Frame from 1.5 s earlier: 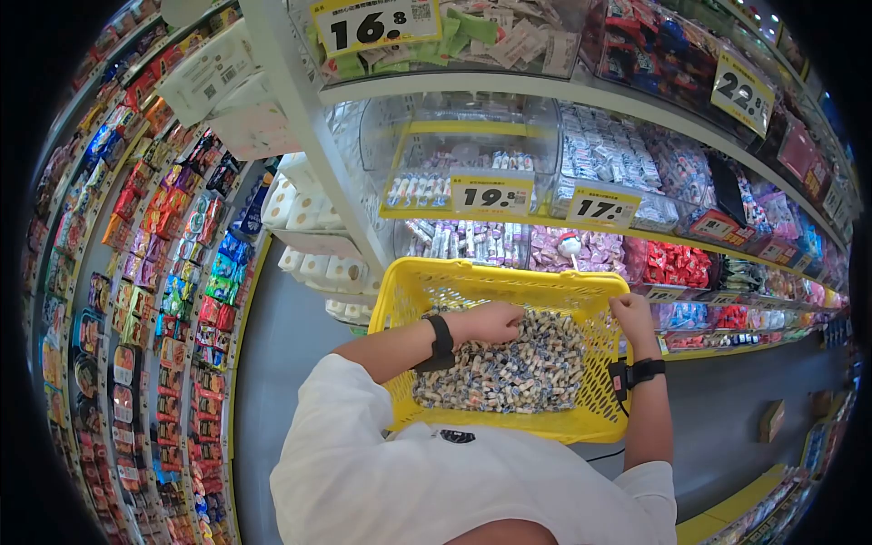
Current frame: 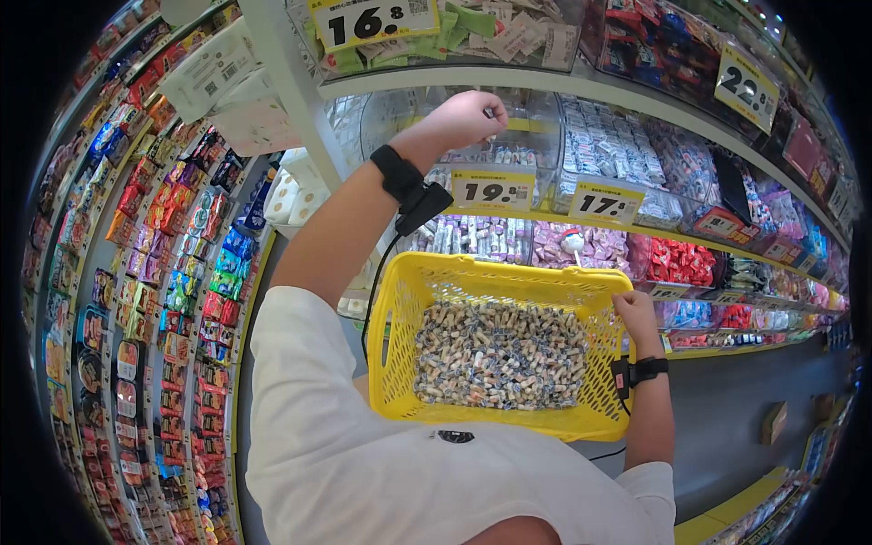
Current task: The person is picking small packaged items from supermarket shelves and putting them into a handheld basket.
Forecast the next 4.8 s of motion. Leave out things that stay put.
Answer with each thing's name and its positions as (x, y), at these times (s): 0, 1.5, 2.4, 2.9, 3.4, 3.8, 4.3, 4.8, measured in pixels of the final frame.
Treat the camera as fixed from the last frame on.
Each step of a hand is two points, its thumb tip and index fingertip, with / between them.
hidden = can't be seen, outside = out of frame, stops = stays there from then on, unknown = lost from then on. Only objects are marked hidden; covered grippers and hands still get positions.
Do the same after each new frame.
left hand: (499, 127)/(507, 123) (504, 142)/(495, 149) (500, 149)/(493, 158) (499, 147)/(492, 158) (498, 147)/(490, 160) (506, 129)/(500, 141) (568, 268)/(557, 263) (514, 335)/(514, 330)

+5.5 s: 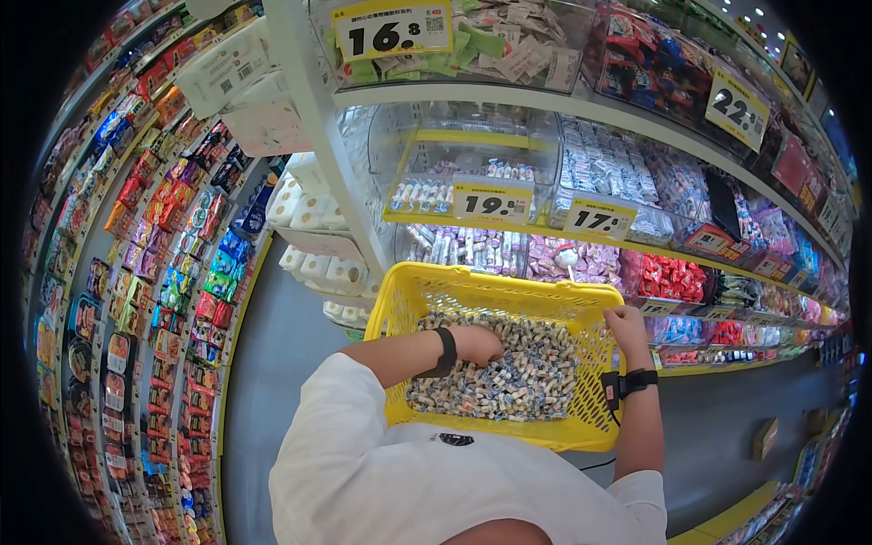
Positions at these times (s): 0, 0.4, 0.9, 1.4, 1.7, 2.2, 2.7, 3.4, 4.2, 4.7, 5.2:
handful of small wrapped candies: (493, 360) (504, 355) (533, 309) (498, 152) (495, 143) hidden hidden hidden hidden hidden hidden
left hand: (482, 362)/(488, 359) (493, 361)/(497, 356) (535, 318)/(544, 314) (513, 163)/(513, 153) (510, 140)/(495, 149) (506, 154)/(488, 168) (500, 157)/(486, 172) (495, 157)/(486, 164) (495, 164)/(486, 169) (491, 163)/(480, 173) (491, 163)/(487, 173)

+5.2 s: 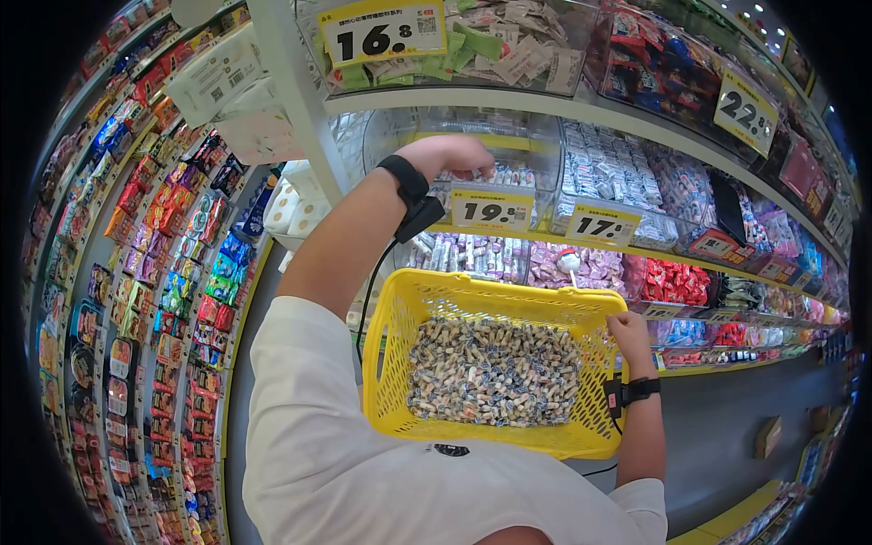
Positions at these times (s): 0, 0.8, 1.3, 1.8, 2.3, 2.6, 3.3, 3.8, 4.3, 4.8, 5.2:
handful of small wrapped candies: hidden hidden hidden hidden hidden hidden (490, 360) (509, 340) (509, 241) (488, 138) hidden
left hand: (491, 167)/(487, 177) (488, 166)/(483, 175) (483, 160)/(480, 169) (522, 186)/(513, 196) (524, 341)/(518, 339) (486, 359)/(492, 352) (481, 359)/(486, 357) (501, 344)/(504, 339) (525, 251)/(532, 241) (497, 142)/(493, 142) (497, 152)/(480, 154)

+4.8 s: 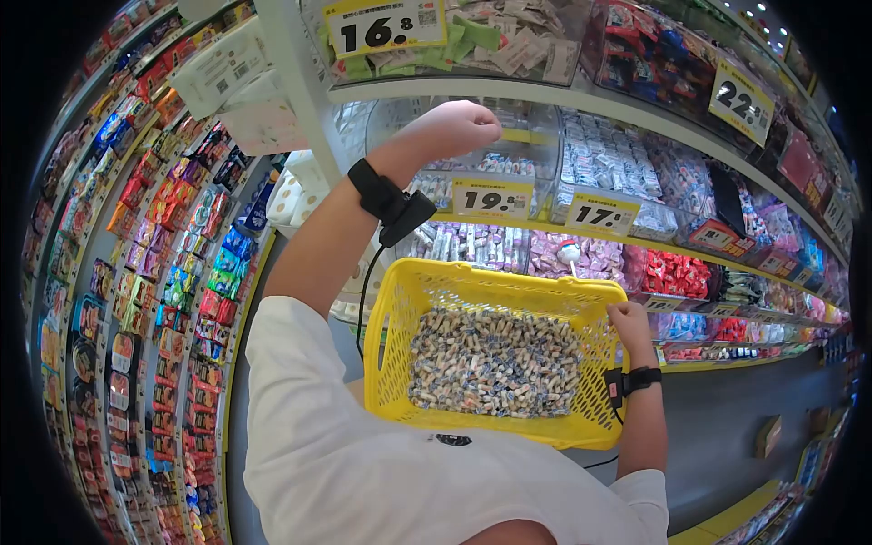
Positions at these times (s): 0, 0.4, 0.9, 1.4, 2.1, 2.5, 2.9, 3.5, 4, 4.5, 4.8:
left hand: (497, 132)/(493, 132) (498, 143)/(481, 144) (495, 155)/(482, 160) (491, 153)/(479, 158) (488, 142)/(479, 147) (497, 138)/(488, 139) (539, 262)/(528, 259) (495, 347)/(502, 339) (477, 360)/(488, 354) (477, 356)/(479, 356) (487, 350)/(489, 348)

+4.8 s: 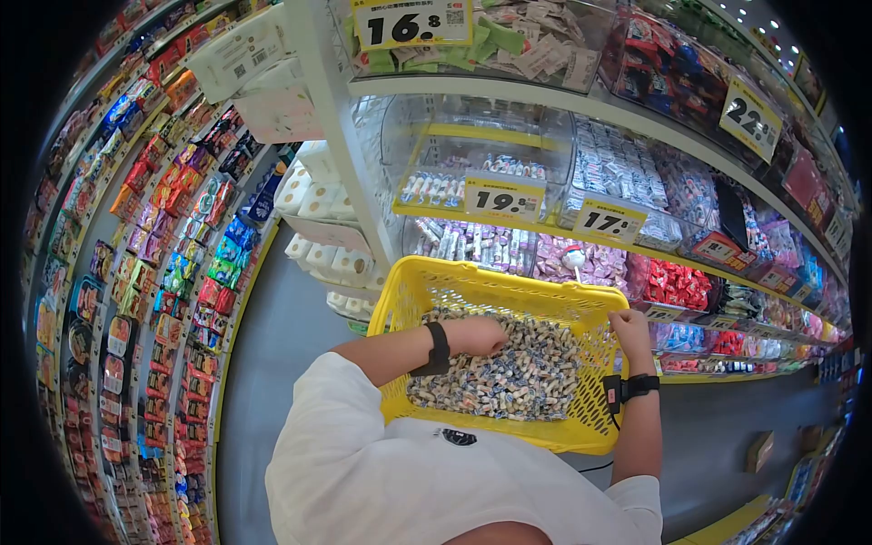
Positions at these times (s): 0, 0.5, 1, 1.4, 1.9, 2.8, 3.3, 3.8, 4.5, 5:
handful of small wrapped candies: (499, 345) (503, 336) (512, 320) (522, 259) (510, 310) (498, 163) (486, 128) (478, 145) (481, 159) hidden
left hand: (488, 351)/(490, 350) (490, 344)/(494, 342) (509, 327)/(510, 325) (520, 253)/(524, 248) (512, 325)/(513, 321) (514, 156)/(519, 163) (499, 124)/(497, 125) (492, 142)/(494, 141) (477, 156)/(486, 154) (477, 156)/(481, 160)

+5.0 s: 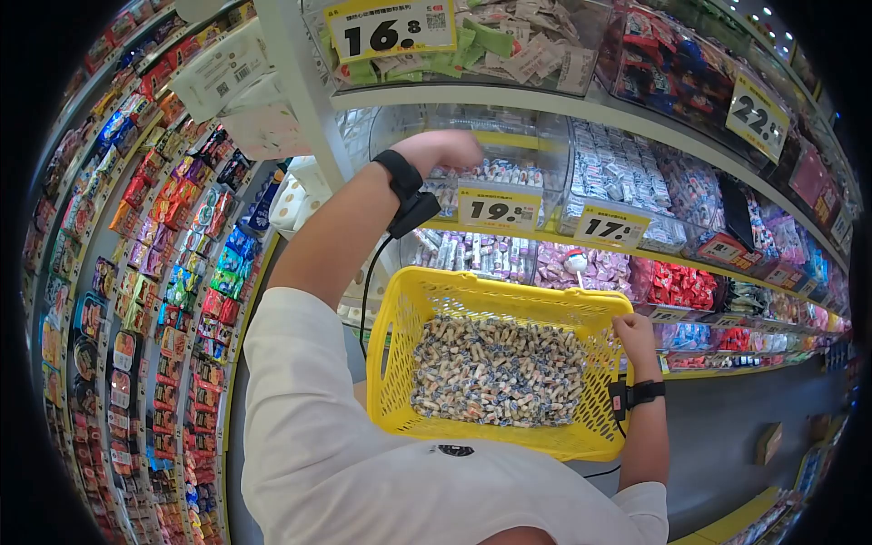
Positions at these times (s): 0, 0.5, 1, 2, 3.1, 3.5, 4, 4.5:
left hand: (472, 162)/(477, 166) (479, 167)/(486, 164) (481, 166)/(483, 165) (497, 168)/(502, 170) (490, 147)/(488, 154) (446, 192)/(455, 181) (442, 193)/(458, 179) (390, 283)/(393, 266)
right hand: (615, 319)/(617, 330) (614, 319)/(618, 330) (615, 318)/(618, 331) (615, 318)/(617, 330) (615, 318)/(618, 333) (615, 318)/(617, 332) (612, 325)/(619, 330) (617, 331)/(626, 305)

